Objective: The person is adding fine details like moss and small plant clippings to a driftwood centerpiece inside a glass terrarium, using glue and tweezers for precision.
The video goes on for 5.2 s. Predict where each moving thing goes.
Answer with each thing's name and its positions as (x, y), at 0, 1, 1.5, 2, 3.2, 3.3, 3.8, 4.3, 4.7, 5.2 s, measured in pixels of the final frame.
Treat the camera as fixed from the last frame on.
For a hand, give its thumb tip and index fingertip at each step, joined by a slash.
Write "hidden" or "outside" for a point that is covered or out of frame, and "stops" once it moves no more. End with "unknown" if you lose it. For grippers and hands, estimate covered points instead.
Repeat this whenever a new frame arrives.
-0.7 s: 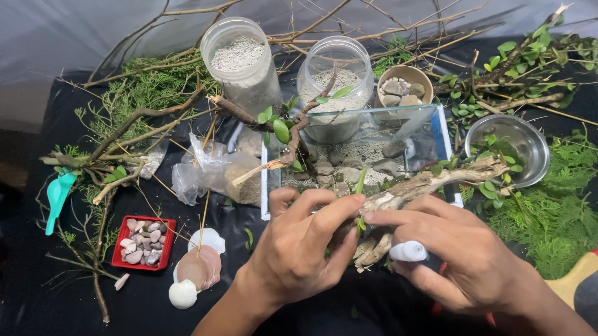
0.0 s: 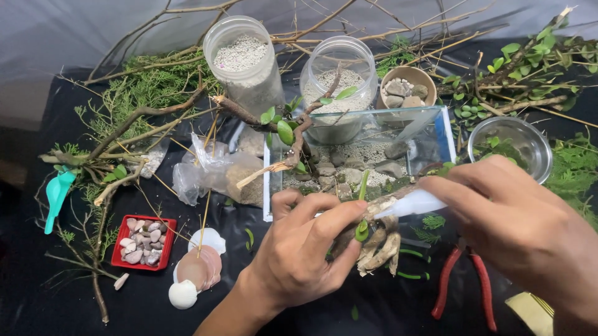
small white glue bottle: (417, 203) (405, 203) (404, 204) (402, 205) (405, 210) (406, 211) (414, 210) (529, 283) (443, 253) hidden
left hand: (355, 231)/(357, 207) (356, 228)/(354, 207) (355, 227)/(353, 209) (352, 229)/(353, 209) (371, 227)/(355, 209) (367, 224)/(356, 208) (365, 226)/(353, 208) (363, 219)/(352, 208) (366, 217)/(361, 215) (359, 219)/(351, 214)
right hand: (448, 208)/(426, 181) (470, 198)/(423, 190) (468, 199)/(425, 192) (455, 206)/(434, 199) (465, 211)/(432, 202) (465, 212)/(432, 204) (442, 219)/(435, 207) (509, 285)/(494, 252) (421, 244)/(430, 241) (415, 244)/(422, 254)

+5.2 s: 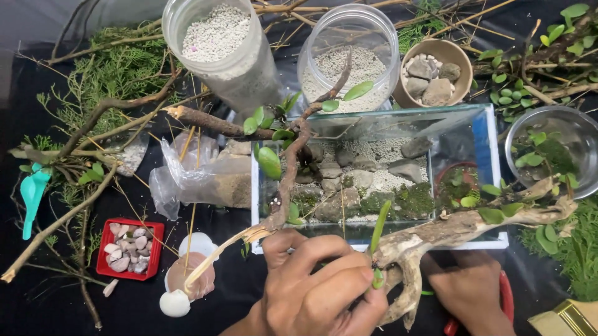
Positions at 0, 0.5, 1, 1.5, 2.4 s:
left hand: (371, 268)/(361, 275) (373, 271)/(364, 276) (373, 273)/(367, 280) (378, 274)/(367, 278) (380, 279)/(374, 281)

